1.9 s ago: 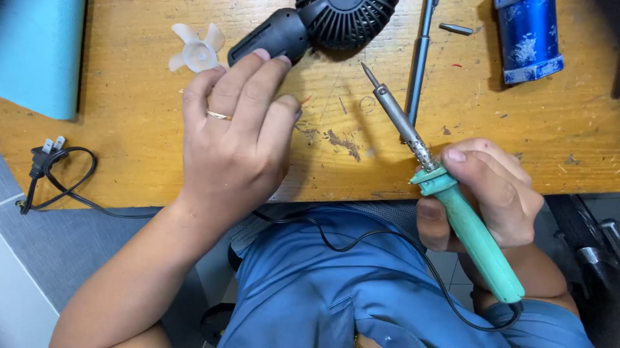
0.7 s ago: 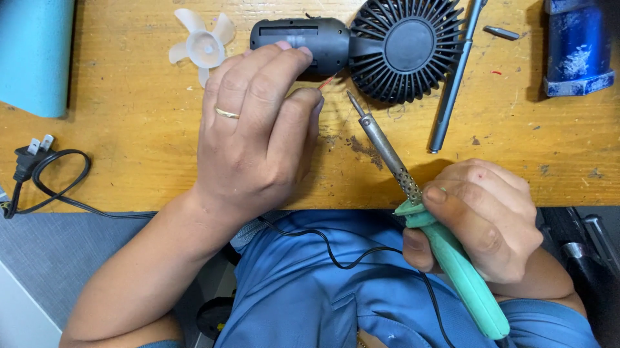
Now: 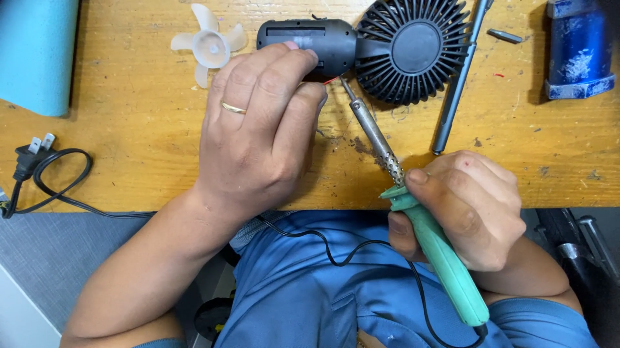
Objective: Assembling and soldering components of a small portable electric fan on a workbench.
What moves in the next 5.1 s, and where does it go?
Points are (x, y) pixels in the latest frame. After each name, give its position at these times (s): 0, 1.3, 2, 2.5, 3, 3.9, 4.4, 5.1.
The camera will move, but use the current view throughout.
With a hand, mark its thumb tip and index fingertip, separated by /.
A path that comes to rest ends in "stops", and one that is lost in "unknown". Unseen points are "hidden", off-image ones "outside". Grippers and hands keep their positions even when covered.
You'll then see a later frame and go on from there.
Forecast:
green-handled soldering iron: (411, 203) (411, 217) outside (615, 107) (584, 119) (506, 268) (453, 260) (441, 253)
black handheld fan: (368, 48) (367, 48) (380, 51) (381, 33) (389, 58) (385, 59) (381, 62) (379, 63)
short red wire: (330, 80) (338, 79) (347, 43) (353, 17) (345, 13) (347, 93) stops
left hand: (307, 94)/(315, 90) (321, 82)/(315, 85) (324, 51)/(330, 46) (317, 42)/(326, 22) (312, 34)/(310, 24) (320, 80)/(311, 90) (312, 80)/(303, 100) (313, 82)/(304, 102)
right hand: (391, 218)/(409, 176) (394, 228)/(410, 186) outside (585, 142)/outside (563, 160)/outside (481, 300)/(536, 254) (428, 304)/(474, 252) (413, 293)/(458, 249)

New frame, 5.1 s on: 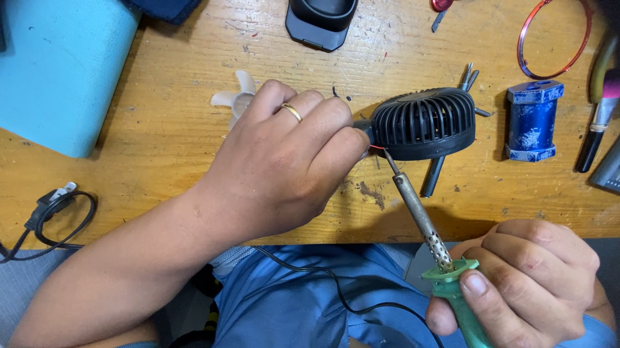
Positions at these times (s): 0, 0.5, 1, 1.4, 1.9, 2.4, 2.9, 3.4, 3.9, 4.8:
green-handled soldering iron: (451, 280) (457, 283) (461, 288) (461, 285) (463, 285) (468, 288) (472, 287) (473, 287) (480, 290) (487, 289)
black handheld fan: (409, 127) (410, 125) (412, 126) (412, 126) (411, 126) (415, 126) (419, 127) stops
short red wire: (377, 147) (379, 148) (384, 149) (385, 151) (385, 150) (389, 149) (397, 149) (398, 150) (403, 153) (407, 150)
left hand: (352, 136)/(339, 150) (358, 137)/(348, 147) (359, 141)/(356, 149) (358, 141)/(354, 151) (365, 141)/(356, 147) (369, 142)/(357, 148) (376, 142)/(367, 147) (377, 143)/(368, 148) (378, 145)/(376, 148) (383, 145)/(380, 148)
right hand: (428, 316)/(468, 277) (433, 320)/(474, 280) (441, 329)/(479, 288) (439, 324)/(480, 282) (442, 323)/(482, 280) (448, 331)/(488, 285) (452, 328)/(494, 283) (453, 330)/(496, 284) (459, 334)/(503, 287) (466, 333)/(511, 284)

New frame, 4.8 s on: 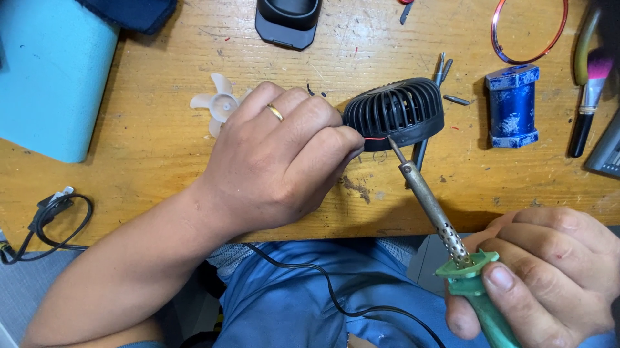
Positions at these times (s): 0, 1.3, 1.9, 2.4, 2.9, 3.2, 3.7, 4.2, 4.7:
green-handled soldering iron: (468, 276) (500, 276) (495, 275) (495, 275) (523, 277) (568, 260) (540, 240) (530, 239) (536, 233)
black handheld fan: (387, 116) (406, 110) (404, 110) (405, 110) (412, 109) (447, 102) (457, 96) (459, 99) (467, 97)
short red wire: (374, 138) (392, 139) (392, 137) (394, 139) (398, 136) (433, 129) (442, 121) (439, 124) (450, 119)
left hand: (348, 134)/(350, 138) (368, 136)/(370, 132) (367, 135)/(371, 131) (369, 136)/(373, 132) (381, 134)/(379, 130) (426, 124)/(416, 119) (447, 111)/(429, 116) (445, 115)/(425, 119) (461, 108)/(439, 113)
right hand: (450, 322)/(489, 270) (485, 302)/(523, 271) (478, 278)/(519, 271) (478, 304)/(519, 266) (509, 255)/(552, 263) (570, 314)/(604, 253) (547, 289)/(565, 233) (523, 283)/(554, 232) (536, 275)/(560, 225)

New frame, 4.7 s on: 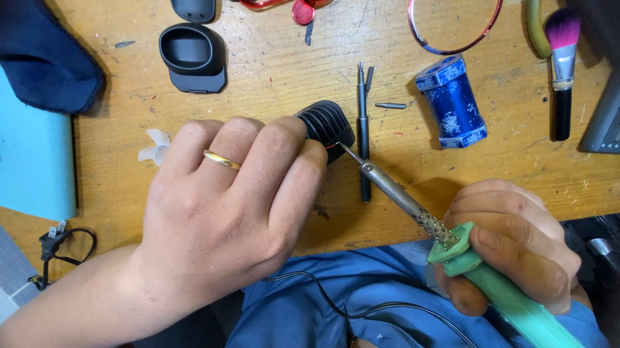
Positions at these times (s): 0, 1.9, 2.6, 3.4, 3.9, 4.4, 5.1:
green-handled soldering iron: (457, 251) (496, 242) (392, 297) (382, 276) (438, 325) (504, 172) (514, 37)
black handheld fan: (322, 129) (286, 153) (280, 145) (288, 144) (271, 152) (240, 160) (147, 110)
short red wire: (330, 146) (352, 30) stops
left hand: (302, 147)/(305, 146) (278, 115)/(246, 85) (303, 182)/(279, 104) (305, 186)/(286, 110) (279, 179)/(285, 130) (241, 169)/(258, 134) (190, 138)/(141, 79)
right hand: (456, 299)/(481, 241) (484, 244)/(533, 219) (372, 317)/(409, 288) (365, 301)/(394, 263) outside/(468, 309) (470, 170)/(492, 156) (553, 61)/outside

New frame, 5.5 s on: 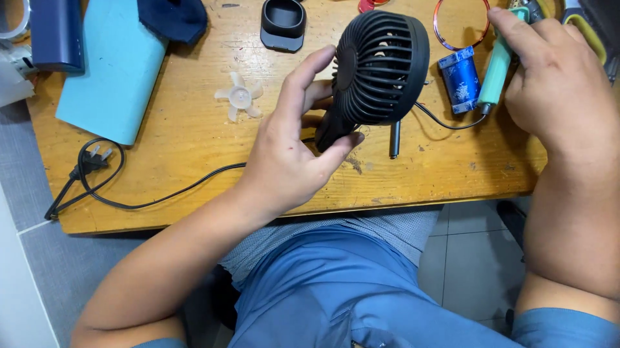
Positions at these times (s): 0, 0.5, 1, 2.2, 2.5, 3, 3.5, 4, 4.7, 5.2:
green-handled soldering iron: (505, 44) (502, 25) stops
black handheld fan: (371, 79) (389, 64) (395, 77) (365, 93) (360, 98) (355, 104) (357, 106) (324, 77) (343, 62) (336, 66)
left hand: (355, 139)/(329, 51) (364, 121)/(342, 33) (381, 138)/(352, 34) (373, 141)/(358, 45) (367, 135)/(360, 45) (366, 136)/(364, 54) (366, 138)/(364, 56) (351, 116)/(286, 18) (355, 121)/(348, 81) (359, 125)/(354, 108)
right hand: (525, 61)/(498, 7) (501, 58)/outside (394, 151)/(431, 7) (372, 146)/(398, 37) (368, 153)/(394, 41) (358, 148)/(378, 53) (360, 155)/(381, 53) (354, 144)/(359, 105) (358, 138)/(356, 93) (363, 139)/(355, 96)

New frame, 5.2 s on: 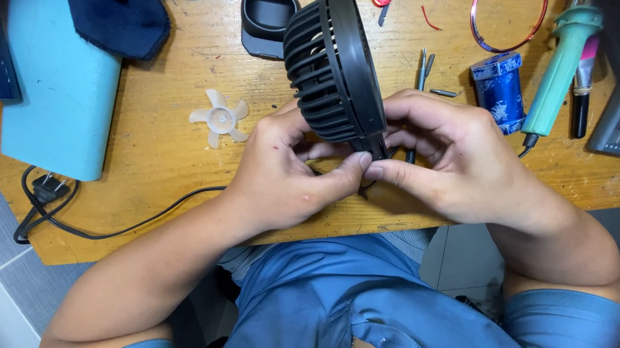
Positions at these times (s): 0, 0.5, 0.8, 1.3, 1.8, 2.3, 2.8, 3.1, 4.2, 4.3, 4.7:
black handheld fan: (340, 85) (341, 95) (336, 94) (335, 94) (341, 103) (337, 96) (335, 89) (334, 97) (327, 86) (326, 86) (316, 82)
left hand: (367, 160)/(362, 141) (371, 167)/(364, 161) (368, 163)/(362, 158) (366, 160)/(361, 155) (367, 163)/(369, 150) (366, 160)/(369, 143) (367, 160)/(371, 128) (368, 160)/(367, 153) (365, 157)/(368, 127) stops
right hand: (371, 176)/(364, 120) (376, 184)/(376, 127) (376, 178)/(375, 123) (378, 179)/(375, 120) (377, 179)/(383, 130) (375, 175)/(379, 129) (374, 173)/(379, 126) (379, 178)/(384, 130) (379, 174)/(370, 120) (378, 174)/(367, 118) (378, 169)/(376, 118)

